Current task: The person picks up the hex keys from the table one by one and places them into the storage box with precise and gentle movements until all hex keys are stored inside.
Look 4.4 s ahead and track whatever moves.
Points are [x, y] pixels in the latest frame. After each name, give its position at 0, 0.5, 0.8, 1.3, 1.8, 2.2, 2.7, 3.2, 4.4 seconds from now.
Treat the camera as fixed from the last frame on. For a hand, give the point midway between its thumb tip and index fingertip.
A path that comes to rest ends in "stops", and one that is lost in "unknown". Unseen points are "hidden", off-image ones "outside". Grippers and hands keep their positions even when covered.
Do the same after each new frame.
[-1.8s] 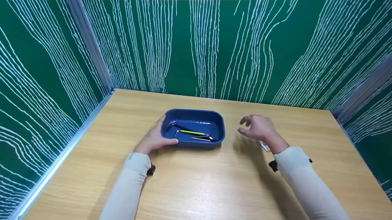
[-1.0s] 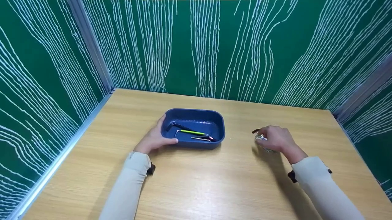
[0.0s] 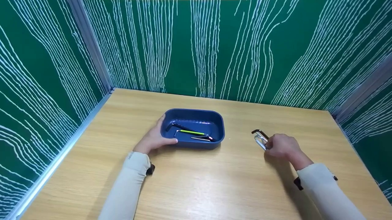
thin silver hex key: [262, 144] [262, 143] [262, 144] [262, 141] [255, 136] [248, 132] [241, 129] [234, 126] [209, 127]
right hand: [275, 150] [275, 151] [275, 151] [274, 149] [268, 141] [260, 137] [254, 133] [247, 129] [223, 129]

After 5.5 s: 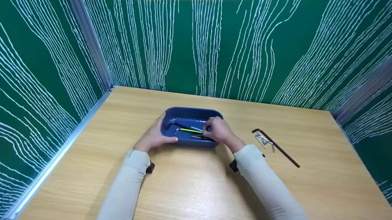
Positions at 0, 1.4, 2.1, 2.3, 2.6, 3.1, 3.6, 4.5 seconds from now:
right hand: [212, 130] [210, 134] [209, 133] [208, 132] [207, 129] [207, 125] [214, 123] [236, 121]

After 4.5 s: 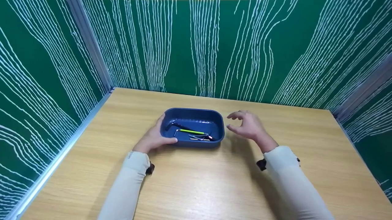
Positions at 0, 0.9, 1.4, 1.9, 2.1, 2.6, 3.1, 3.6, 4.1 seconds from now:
small silver hex key: [259, 140] [259, 140] [259, 140] [259, 140] [259, 140] [255, 139] [256, 138] [255, 136] [253, 134]
right hand: [235, 121] [252, 129] [262, 134] [264, 138] [263, 139] [265, 141] [265, 140] [263, 138] [262, 135]

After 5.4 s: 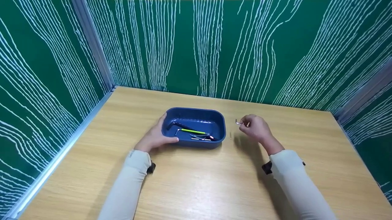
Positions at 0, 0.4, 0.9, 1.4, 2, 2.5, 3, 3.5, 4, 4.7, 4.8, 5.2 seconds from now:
small silver hex key: [239, 123] [232, 121] [222, 121] [212, 122] [203, 126] [200, 131] [200, 133] [200, 135] stops
right hand: [248, 124] [241, 122] [232, 122] [221, 123] [211, 126] [210, 131] [210, 133] [211, 133] [210, 132] [209, 128] stops

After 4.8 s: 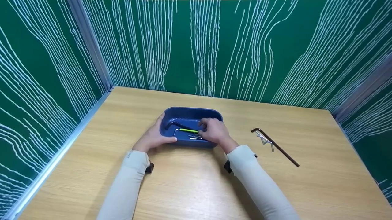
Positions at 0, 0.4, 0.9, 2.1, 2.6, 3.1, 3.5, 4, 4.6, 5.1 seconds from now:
short silver hex key: [262, 137] [262, 137] [262, 137] [262, 137] [262, 137] [262, 137] [259, 137] [256, 138] [254, 135] [244, 129]
right hand: [207, 128] [206, 127] [216, 121] [252, 125] [263, 132] [266, 137] [265, 138] [265, 139] [263, 136] [252, 130]

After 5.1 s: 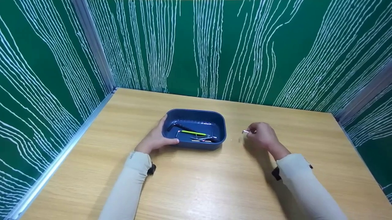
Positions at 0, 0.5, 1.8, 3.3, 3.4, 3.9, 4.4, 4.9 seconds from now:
short silver hex key: [246, 131] [233, 127] [206, 131] [202, 135] stops
right hand: [254, 133] [242, 127] [215, 131] [213, 133] stops

